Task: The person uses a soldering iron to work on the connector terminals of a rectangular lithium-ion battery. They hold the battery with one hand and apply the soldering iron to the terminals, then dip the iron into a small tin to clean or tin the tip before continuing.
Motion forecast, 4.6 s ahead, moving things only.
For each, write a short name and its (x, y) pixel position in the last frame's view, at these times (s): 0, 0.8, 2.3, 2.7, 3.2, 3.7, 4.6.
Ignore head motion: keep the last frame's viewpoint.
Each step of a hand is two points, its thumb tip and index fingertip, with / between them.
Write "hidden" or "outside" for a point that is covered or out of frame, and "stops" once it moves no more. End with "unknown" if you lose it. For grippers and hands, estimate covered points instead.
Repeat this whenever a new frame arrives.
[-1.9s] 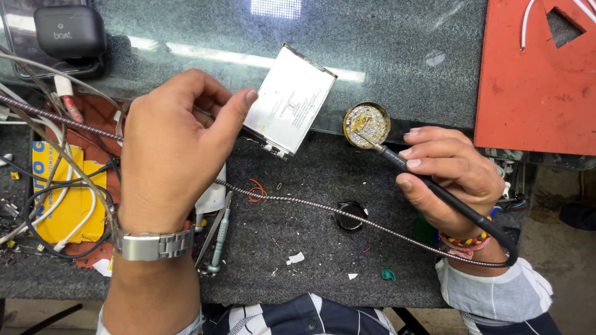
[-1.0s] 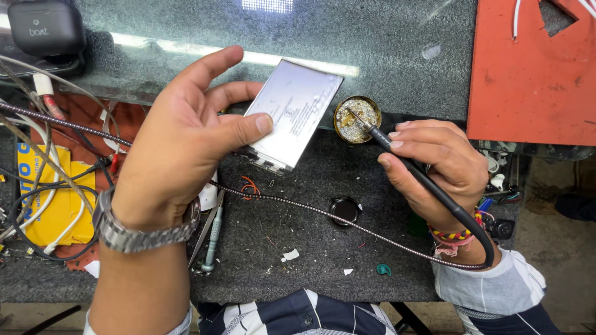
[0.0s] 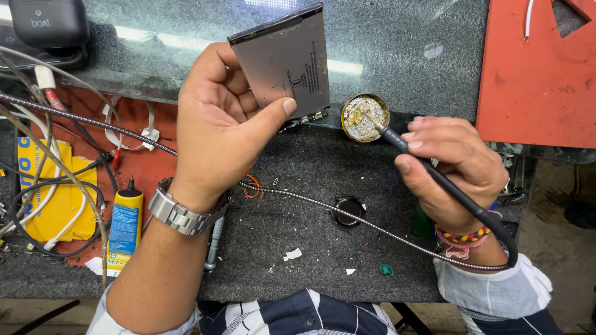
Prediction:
silver rectangular lithium-ion battery: (284, 67) (295, 70) stops
black soldering iron: (431, 170) (390, 184) (421, 172) (417, 169) (401, 178) (375, 186) (376, 181)
left hand: (287, 101)/(263, 68) (293, 105)/(272, 65) (293, 104)/(274, 67) (295, 104)/(276, 64) stops
right hand: (397, 156)/(414, 146) (354, 173)/(369, 162) (391, 153)/(406, 148) (388, 151)/(404, 146) (373, 166)/(389, 158) (345, 177)/(358, 165) (347, 172)/(358, 161)

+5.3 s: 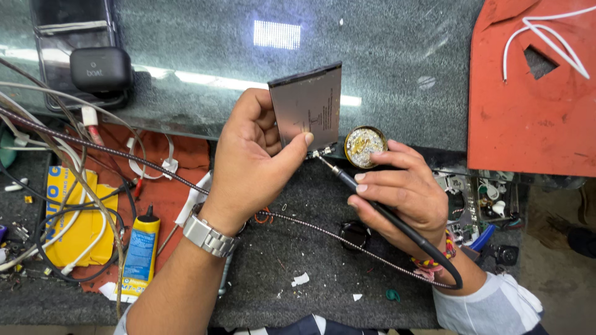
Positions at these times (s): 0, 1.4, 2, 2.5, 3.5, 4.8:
black soldering iron: (379, 207) (414, 196) (387, 208) (387, 208) (415, 203) (415, 195)
right hand: (352, 200)/(363, 190) (383, 180)/(397, 173) (357, 199)/(370, 191) (359, 199)/(370, 190) (385, 187)/(398, 181) (384, 180)/(398, 172)

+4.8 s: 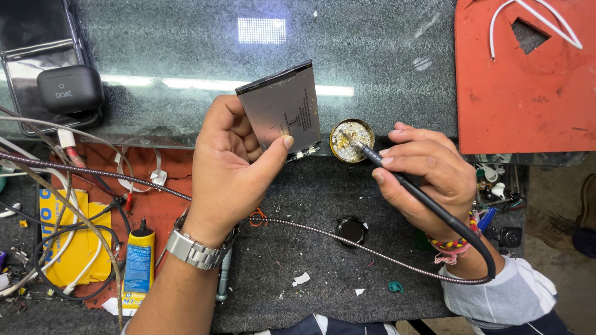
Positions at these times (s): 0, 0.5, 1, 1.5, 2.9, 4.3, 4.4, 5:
black soldering iron: (408, 185) (375, 205) (371, 204) (372, 203) (411, 193) (383, 201) stops
right hand: (376, 172)/(389, 163) (349, 200)/(361, 191) (342, 200)/(353, 187) (342, 199)/(353, 188) (379, 175)/(391, 168) (354, 192)/(364, 181) stops

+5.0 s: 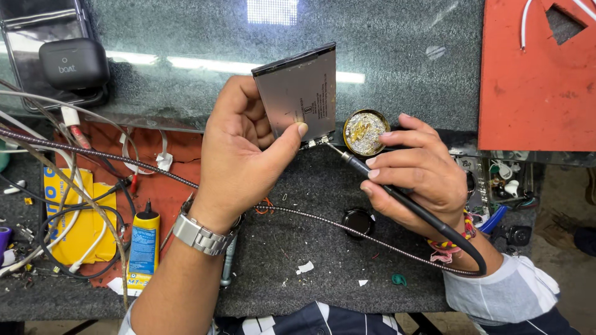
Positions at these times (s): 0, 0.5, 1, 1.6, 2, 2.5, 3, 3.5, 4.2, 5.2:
black soldering iron: (393, 191) (398, 193) (435, 184) (427, 180) (422, 179) (421, 181) (390, 200) (379, 200) (382, 200) (396, 202)
right hand: (363, 184)/(376, 175) (368, 183)/(380, 175) (400, 164)/(413, 156) (392, 164)/(403, 155) (389, 164)/(402, 157) (389, 163)/(405, 158) (363, 189)/(378, 181) (351, 192)/(363, 182) (352, 192)/(363, 181) (367, 194)/(381, 183)

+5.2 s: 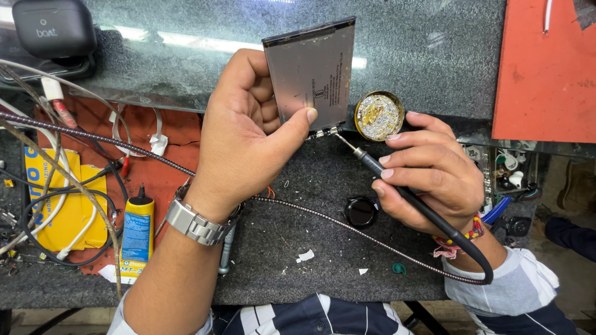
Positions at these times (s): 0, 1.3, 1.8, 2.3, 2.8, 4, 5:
silver rectangular lithium-ion battery: (310, 79) (319, 89) (265, 123) (268, 140) (288, 162) (290, 169) (290, 170)
black soldering iron: (403, 192) (402, 192) (422, 192) (419, 190) (422, 191) (412, 196) (412, 195)
left hand: (310, 112)/(289, 74) (309, 122)/(292, 90) (278, 143)/(245, 129) (285, 154)/(251, 148) (303, 168)/(299, 153) (307, 175)/(304, 160) (306, 175)/(304, 160)
right hand: (373, 183)/(389, 172) (373, 186)/(387, 176) (392, 182)/(408, 172) (390, 181)/(407, 171) (391, 184)/(408, 173) (383, 191)/(395, 181) (382, 192)/(396, 182)

